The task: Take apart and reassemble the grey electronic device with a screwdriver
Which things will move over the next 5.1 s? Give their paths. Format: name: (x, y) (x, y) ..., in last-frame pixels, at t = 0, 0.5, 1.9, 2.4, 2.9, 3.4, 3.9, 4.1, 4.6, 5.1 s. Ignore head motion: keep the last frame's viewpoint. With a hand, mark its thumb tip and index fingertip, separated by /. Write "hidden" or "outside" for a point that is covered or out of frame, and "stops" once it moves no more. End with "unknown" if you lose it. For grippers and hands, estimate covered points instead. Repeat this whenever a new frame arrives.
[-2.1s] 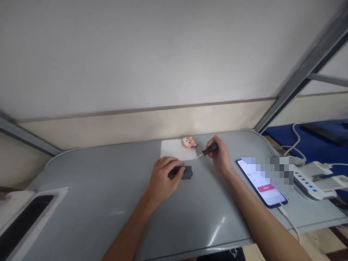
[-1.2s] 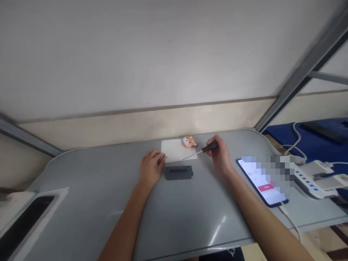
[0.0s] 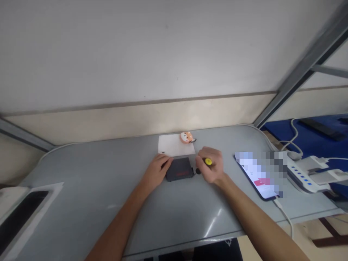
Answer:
black and yellow screwdriver: (204, 165) (205, 167) (192, 175) (193, 172) (199, 159) (204, 153) (213, 150) (211, 154) (212, 155) (193, 166)
dark grey device base shell: (179, 172) (179, 173) (176, 174) (177, 172) (179, 171) (179, 171) (179, 171) (177, 171) (168, 172) (170, 173)
left hand: (172, 160)/(174, 164) (171, 159)/(174, 162) (167, 184)/(168, 182) (171, 185)/(171, 185) (164, 160)/(165, 160) (165, 148)/(165, 149) (167, 171)/(169, 159) (172, 179)/(176, 164) (175, 179)/(177, 162) (174, 181)/(177, 160)
right hand: (196, 156)/(204, 170) (197, 157)/(203, 173) (187, 165)/(187, 180) (191, 157)/(188, 173) (202, 145)/(196, 159) (207, 139)/(201, 152) (216, 137)/(211, 150) (210, 142)/(209, 155) (215, 142)/(209, 155) (185, 158)/(187, 171)

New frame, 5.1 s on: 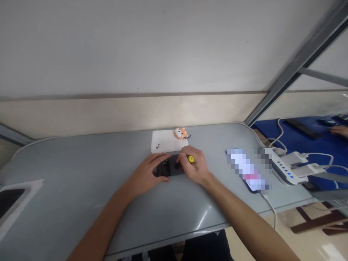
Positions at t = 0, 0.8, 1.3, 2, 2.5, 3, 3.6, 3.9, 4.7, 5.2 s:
black and yellow screwdriver: (186, 161) (196, 150) (193, 147) (181, 138) (184, 138) (184, 139) (184, 141) (183, 139) (181, 141) (180, 140)
grey device cover with red logo: (177, 165) (189, 165) (188, 163) (192, 161) stops
green circuit board: (165, 167) (171, 167) stops
left hand: (167, 177)/(170, 156) (167, 171)/(170, 162) (169, 172)/(172, 165) stops
right hand: (179, 154)/(181, 166) (191, 141)/(189, 154) (185, 144)/(185, 140) (184, 127)/(181, 132) (191, 126)/(183, 133) (190, 126)/(183, 133) (187, 128)/(186, 134) (192, 124)/(183, 131) (187, 128)/(182, 134) (186, 129)/(179, 131)

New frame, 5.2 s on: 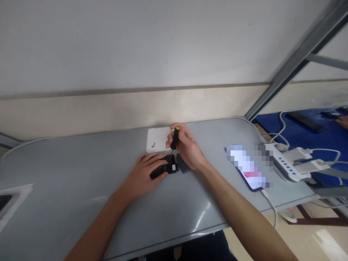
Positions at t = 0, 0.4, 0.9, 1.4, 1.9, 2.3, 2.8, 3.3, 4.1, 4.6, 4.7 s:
black and yellow screwdriver: (175, 139) (176, 138) (177, 137) (182, 132) (192, 126) (179, 136) (166, 142) (155, 139) (161, 137) stops
left hand: (165, 171)/(169, 164) (165, 171)/(168, 163) (164, 170)/(166, 163) (160, 164)/(162, 166) (171, 140)/(171, 143) (152, 165)/(154, 154) (152, 163)/(157, 159) stops
right hand: (180, 127)/(173, 130) (180, 127)/(173, 131) (182, 126)/(175, 130) (189, 122)/(183, 125) (202, 116)/(194, 118) (189, 125)/(181, 131) (172, 133)/(167, 141) (157, 126)/(151, 134) (167, 122)/(165, 129) (165, 123)/(164, 129) (164, 123)/(162, 130)

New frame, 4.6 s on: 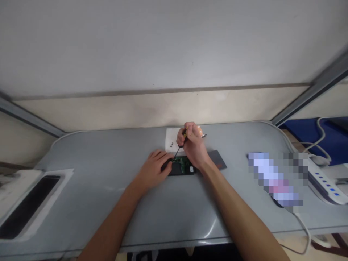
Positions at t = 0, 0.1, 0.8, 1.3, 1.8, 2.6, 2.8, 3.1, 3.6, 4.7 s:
right hand: (189, 124)/(187, 130) (189, 124)/(185, 131) (186, 126)/(184, 132) (186, 126)/(184, 132) (187, 128)/(184, 134) (185, 130)/(183, 137) stops

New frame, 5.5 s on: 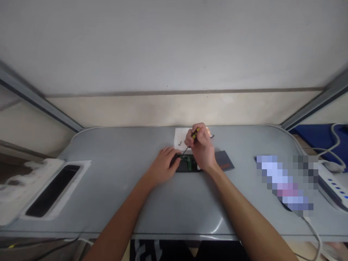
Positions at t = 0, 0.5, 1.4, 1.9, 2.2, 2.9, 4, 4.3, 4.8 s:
black and yellow screwdriver: (194, 136) (224, 126) (231, 141) (222, 160) (224, 160) (220, 160) stops
dark grey device base shell: (187, 164) (188, 163) (188, 161) (196, 164) (196, 158) (186, 160) stops
grey device cover with red logo: (221, 161) (221, 161) (221, 161) (216, 164) (217, 164) (211, 161) stops
green circuit board: (190, 162) (191, 162) (191, 160) (197, 162) (197, 156) (195, 183) stops
left hand: (179, 158)/(183, 156) (187, 151)/(188, 152) (194, 169)/(197, 154) (200, 174)/(208, 154) (202, 169)/(207, 149) (180, 159)/(182, 160) (173, 152)/(175, 153) (172, 151)/(172, 155) (174, 156)/(169, 164)
right hand: (201, 126)/(195, 133) (240, 115)/(229, 122) (219, 141)/(218, 140) (216, 162)/(213, 156) (217, 161)/(217, 157) (215, 158)/(212, 157) (212, 157)/(209, 157) stops

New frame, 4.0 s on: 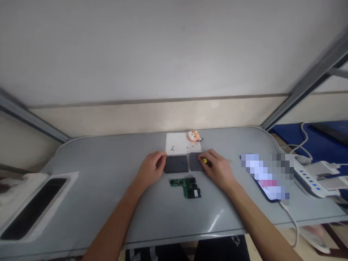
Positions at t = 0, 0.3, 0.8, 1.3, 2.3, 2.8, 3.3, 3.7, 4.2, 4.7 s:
black and yellow screwdriver: (208, 162) (207, 162) (208, 162) (198, 194) (188, 167) (186, 166) (185, 165) (220, 143) (211, 137) (208, 136)
green circuit board: (188, 186) (188, 186) (188, 186) (185, 182) (179, 161) (178, 161) (178, 162) (182, 161) stops
left hand: (165, 157)/(167, 158) (164, 156)/(164, 160) (166, 161)/(162, 169) (163, 158)/(165, 159) (163, 160)/(166, 158) (163, 161)/(167, 158) (163, 161)/(166, 159) (185, 168)/(186, 154) (184, 169)/(186, 157) (185, 171)/(188, 157)
right hand: (202, 159)/(199, 159) (201, 160)/(198, 160) (202, 159)/(200, 160) (189, 203)/(186, 191) (183, 173)/(181, 165) (181, 171)/(179, 165) (182, 172)/(179, 165) (233, 126)/(218, 129) (221, 125)/(212, 135) (215, 127)/(209, 135)

